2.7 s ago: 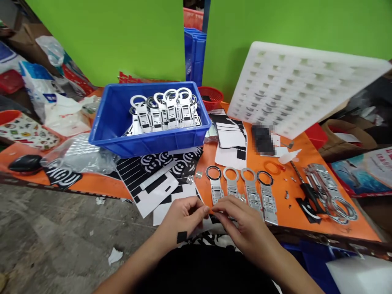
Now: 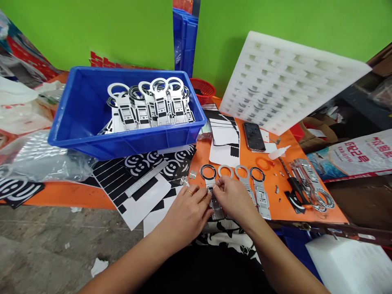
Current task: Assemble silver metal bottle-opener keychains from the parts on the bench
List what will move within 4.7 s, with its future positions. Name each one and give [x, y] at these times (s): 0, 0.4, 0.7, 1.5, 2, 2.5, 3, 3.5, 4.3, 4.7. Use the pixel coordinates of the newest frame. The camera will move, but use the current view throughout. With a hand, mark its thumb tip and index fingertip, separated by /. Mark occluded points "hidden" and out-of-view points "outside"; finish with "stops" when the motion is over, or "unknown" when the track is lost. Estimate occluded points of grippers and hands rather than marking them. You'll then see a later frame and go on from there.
smartphone: [254, 136] [254, 136] [254, 136] [252, 133] [253, 129] [198, 194] [202, 203] [204, 207] [204, 208] [210, 212]
left hand: [211, 208]/[214, 197] [212, 209]/[216, 196] [210, 208]/[215, 196] [212, 206]/[217, 195] [202, 166]/[215, 162] [171, 174]/[211, 176] [172, 181]/[215, 184] [178, 180]/[216, 180] [179, 181]/[217, 180] [186, 184]/[225, 186]
right hand: [217, 185]/[216, 190] [216, 185]/[217, 188] [219, 183]/[218, 185] [244, 139]/[258, 132] [250, 137]/[256, 133] [220, 270]/[210, 234] [222, 239]/[230, 195] [222, 234]/[224, 197] outside/[216, 251] [235, 243]/[225, 213]

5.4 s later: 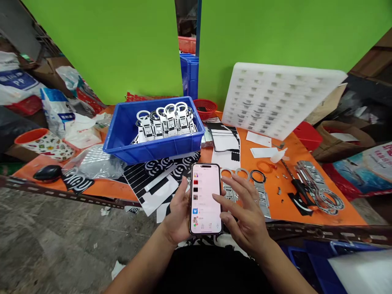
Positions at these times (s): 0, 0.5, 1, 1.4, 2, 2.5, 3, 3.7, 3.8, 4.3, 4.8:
smartphone: [206, 198] [206, 200] [204, 199] [202, 196] [205, 193] [202, 197] [187, 183] stops
left hand: [188, 178]/[218, 181] [188, 179]/[217, 182] [186, 178]/[215, 183] [185, 176]/[214, 180] [207, 228]/[211, 183] [209, 228]/[212, 191] [192, 201]/[192, 179] [193, 194]/[190, 178] [194, 193]/[191, 177] [194, 197]/[193, 178] [193, 199]/[194, 174]
right hand: [222, 210]/[214, 198] [221, 205]/[215, 187] [221, 207]/[216, 187] [212, 219]/[217, 186] [215, 224]/[234, 183] [238, 221]/[247, 181] [272, 185]/[277, 173] [267, 180]/[267, 169] [267, 180]/[266, 169] [269, 166]/[266, 164] [266, 166]/[270, 163]

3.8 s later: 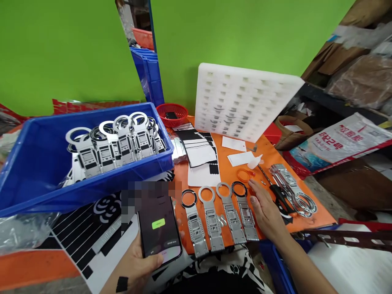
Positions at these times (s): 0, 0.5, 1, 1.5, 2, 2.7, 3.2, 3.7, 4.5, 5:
left hand: [168, 250]/[165, 214] [168, 258]/[167, 216] [166, 266]/[167, 212] [166, 263]/[165, 211] [166, 264]/[168, 221] [166, 264]/[167, 220] [165, 256]/[166, 219] [168, 257]/[166, 214] [166, 266]/[167, 222] [167, 267]/[166, 213]
right hand: [252, 196]/[248, 182] [250, 177]/[246, 174] [247, 176]/[250, 172] [245, 177]/[248, 173] [246, 177]/[248, 174] [246, 177]/[248, 173] [247, 175]/[248, 172] [251, 179]/[245, 174] stops

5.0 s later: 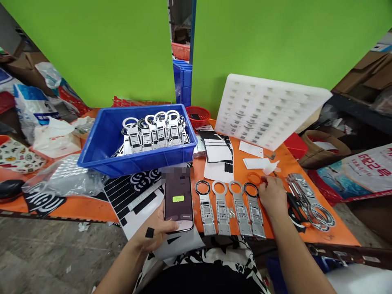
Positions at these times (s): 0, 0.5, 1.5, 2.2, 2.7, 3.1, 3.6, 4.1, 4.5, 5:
smartphone: [178, 200] [178, 199] [180, 199] [179, 202] [208, 191] [245, 159] [240, 156] stops
left hand: [184, 225]/[184, 192] [183, 228]/[182, 191] [184, 226]/[186, 196] [182, 230]/[186, 201] [213, 201]/[213, 183] [175, 191]/[178, 183] [163, 183]/[163, 182] [175, 191]/[175, 186] [206, 214]/[204, 208] [197, 233]/[202, 225]
right hand: [264, 182]/[261, 177] [264, 182]/[261, 178] [263, 182]/[261, 178] [268, 181]/[263, 176] [224, 207]/[213, 211] [251, 167]/[250, 167] [248, 165]/[246, 159] [246, 176]/[243, 172] [201, 240]/[192, 236] [190, 258]/[186, 260]

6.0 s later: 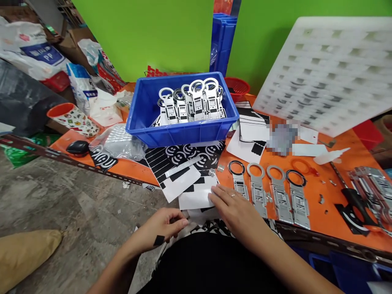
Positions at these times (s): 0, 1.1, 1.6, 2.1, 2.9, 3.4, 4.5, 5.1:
white backing sheet with black stickers: [197, 194] [194, 200] [195, 198] [208, 195] stops
black rectangular sticker: hidden [188, 189] [187, 188] [201, 205] [236, 214] [245, 215] [210, 209] [191, 200]
left hand: [191, 221]/[185, 229] [187, 185]/[185, 175] [187, 184]/[186, 178] [192, 203]/[189, 216] [240, 216]/[231, 220] [243, 220]/[247, 218] [246, 204]/[241, 190] [225, 192]/[225, 184]
right hand: [225, 205]/[209, 196] [193, 187]/[188, 187] [193, 187]/[192, 190] [206, 203]/[204, 205] [252, 231]/[241, 212] [254, 214]/[249, 213] [273, 196]/[260, 183] [298, 166]/[288, 165]

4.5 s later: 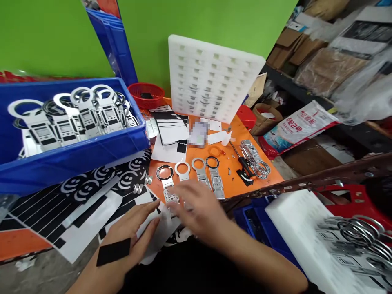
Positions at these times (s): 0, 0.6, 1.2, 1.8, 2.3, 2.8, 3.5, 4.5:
black rectangular sticker: [114, 252] [93, 252] [52, 280] [96, 204] [80, 209] [38, 274] [130, 253] [35, 267]
long pale gray adhesive strip: [92, 201] [92, 201] [92, 201] [110, 185] [109, 191] [114, 256] [174, 270] [104, 250]
left hand: [162, 218]/[160, 203] [145, 213]/[148, 202] [107, 231]/[117, 218] [109, 195]/[110, 192] [112, 192]/[109, 192] [114, 255]/[110, 277] [175, 271]/[176, 293] [104, 241]/[113, 257]
right hand: [172, 202]/[168, 190] [208, 158]/[203, 158] [153, 164]/[153, 140] [116, 186]/[115, 183] [119, 201]/[113, 184] [115, 271]/[111, 253] [171, 282]/[172, 265] [187, 182]/[185, 186]

